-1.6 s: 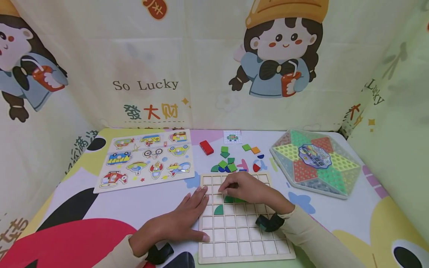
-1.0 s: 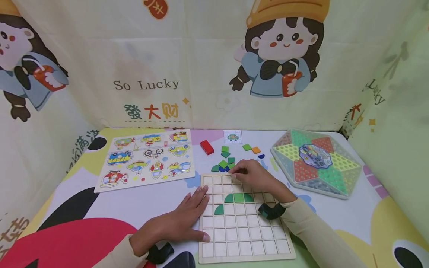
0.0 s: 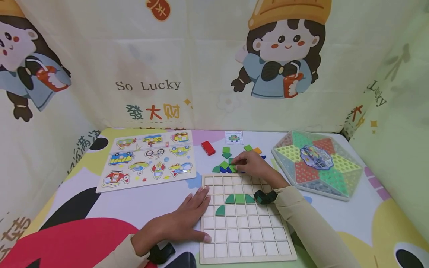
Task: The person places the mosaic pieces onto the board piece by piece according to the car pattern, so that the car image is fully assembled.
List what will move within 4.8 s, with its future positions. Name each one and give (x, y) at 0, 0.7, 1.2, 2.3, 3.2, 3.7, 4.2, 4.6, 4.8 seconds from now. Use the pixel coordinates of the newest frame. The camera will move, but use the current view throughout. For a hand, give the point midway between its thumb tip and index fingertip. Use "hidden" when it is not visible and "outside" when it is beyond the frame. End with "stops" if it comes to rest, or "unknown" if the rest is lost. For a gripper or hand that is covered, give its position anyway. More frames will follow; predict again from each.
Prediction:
light green square tile: (233, 168) (234, 168) (237, 166) (233, 174) (231, 198) (231, 209) stops
right hand: (234, 167) (233, 169) (235, 168) (232, 175) (229, 199) (229, 209) stops

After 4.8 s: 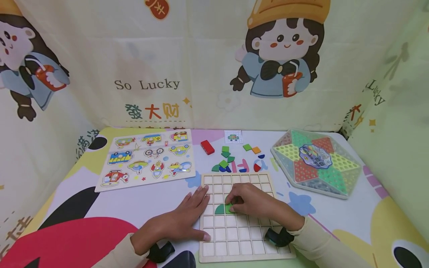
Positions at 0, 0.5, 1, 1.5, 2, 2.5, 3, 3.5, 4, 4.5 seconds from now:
right hand: (228, 210) (229, 205) (235, 193) (246, 179) (255, 165) (260, 152) (258, 146) (257, 146) (253, 148) (253, 151)

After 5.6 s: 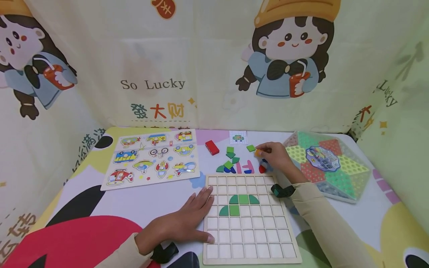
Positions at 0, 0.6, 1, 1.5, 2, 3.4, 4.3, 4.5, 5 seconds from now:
orange square tile: (258, 153) (255, 162) (252, 173) (249, 189) (247, 204) (245, 210) stops
right hand: (259, 152) (256, 162) (252, 173) (249, 190) (247, 204) (247, 201) (265, 168) stops

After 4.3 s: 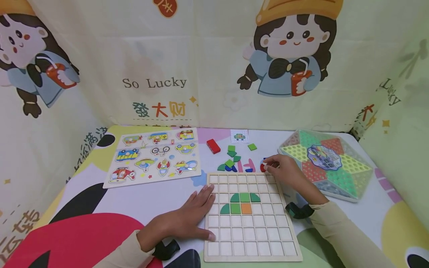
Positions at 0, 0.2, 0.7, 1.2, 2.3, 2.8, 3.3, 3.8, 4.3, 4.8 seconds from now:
red quarter-circle tile: (263, 168) (263, 168) (262, 168) (262, 168) (256, 169) (266, 159) (266, 165) (263, 170) (260, 178) (260, 188)
right hand: (266, 167) (265, 165) (264, 166) (262, 168) (257, 171) (263, 162) (264, 167) (262, 174) (260, 180) (259, 189)

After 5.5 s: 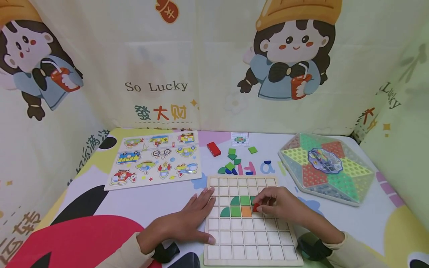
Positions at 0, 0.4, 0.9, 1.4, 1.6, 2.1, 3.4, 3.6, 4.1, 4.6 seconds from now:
right hand: (257, 210) (255, 215) (255, 213) (253, 211) (254, 210) (254, 195) (242, 161) (239, 160) (236, 161) (235, 162)

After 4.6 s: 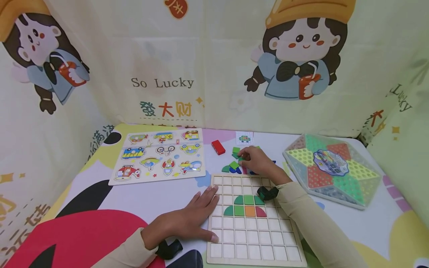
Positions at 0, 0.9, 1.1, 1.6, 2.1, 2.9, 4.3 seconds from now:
dark green quarter-circle tile: (241, 159) (241, 160) (240, 159) (245, 157) (249, 157) (257, 173) (272, 208)
right hand: (239, 161) (240, 163) (240, 161) (242, 159) (248, 158) (257, 175) (272, 208)

